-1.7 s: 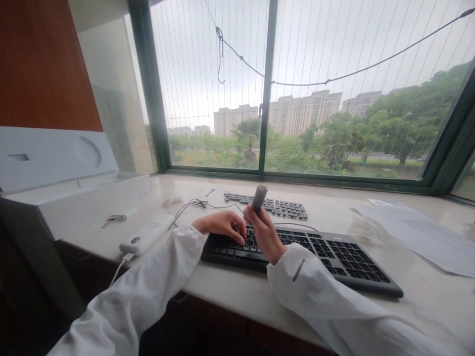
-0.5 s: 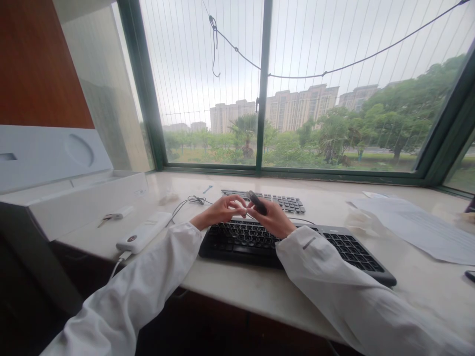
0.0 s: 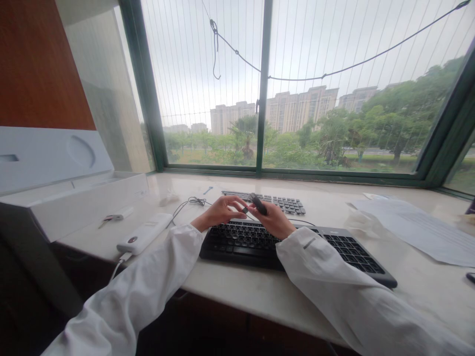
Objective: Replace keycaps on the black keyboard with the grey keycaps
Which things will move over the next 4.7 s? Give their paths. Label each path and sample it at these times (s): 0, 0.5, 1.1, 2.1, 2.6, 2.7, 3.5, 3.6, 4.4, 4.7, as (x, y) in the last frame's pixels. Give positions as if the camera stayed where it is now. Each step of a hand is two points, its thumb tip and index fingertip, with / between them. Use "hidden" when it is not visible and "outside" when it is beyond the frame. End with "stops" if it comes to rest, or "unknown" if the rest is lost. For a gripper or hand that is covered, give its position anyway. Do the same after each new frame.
dark grey keycap puller with brush: (259, 205) (257, 207) (256, 204) (250, 214) (242, 227) stops
small dark keycap: (245, 211) (243, 213) (245, 212) (236, 204) (232, 200) (232, 200) hidden hidden hidden hidden
left hand: (247, 217)/(247, 208) (248, 220)/(243, 212) (248, 219)/(246, 212) (243, 215)/(243, 211) (233, 204)/(229, 203) (232, 203)/(229, 200) (234, 193)/(234, 193) stops
right hand: (249, 209)/(248, 212) (247, 212)/(247, 216) (248, 212)/(246, 216) (255, 216)/(253, 214) (252, 230)/(249, 225) stops

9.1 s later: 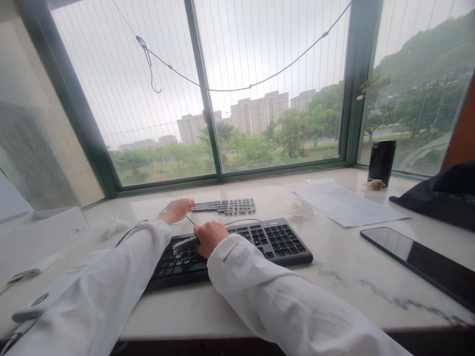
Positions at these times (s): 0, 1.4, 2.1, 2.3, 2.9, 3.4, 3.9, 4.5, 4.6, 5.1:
dark grey keycap puller with brush: (187, 244) (193, 216) (187, 214) stops
left hand: (192, 209)/(194, 208) (174, 261)/(184, 252) (173, 262)/(185, 253) (175, 261)/(187, 253) (176, 259)/(185, 252) stops
right hand: (200, 243)/(199, 238) (178, 219)/(191, 231) (170, 215)/(185, 227) (168, 217)/(184, 229) (169, 219)/(184, 231) (168, 220)/(183, 230) (166, 221)/(181, 232) (167, 222)/(181, 230) (166, 223)/(179, 232) (170, 226)/(178, 230)

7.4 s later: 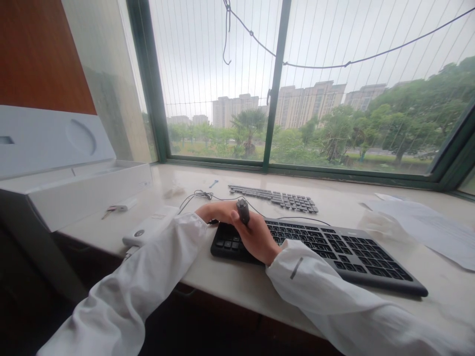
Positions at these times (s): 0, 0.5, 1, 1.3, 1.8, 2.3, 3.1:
dark grey keycap puller with brush: (243, 213) (240, 220) (255, 208) (257, 207) (262, 204) (262, 204) (258, 208)
left hand: (241, 225)/(240, 226) (237, 226)/(238, 229) (250, 214)/(248, 213) (249, 206)/(250, 205) (252, 208)/(249, 208) (252, 208)/(249, 207) (253, 217)/(250, 214)
right hand: (234, 215)/(228, 220) (231, 221)/(236, 229) (258, 209)/(257, 206) (260, 209)/(255, 203) (258, 206)/(255, 201) (257, 206)/(256, 205) (257, 210)/(259, 214)

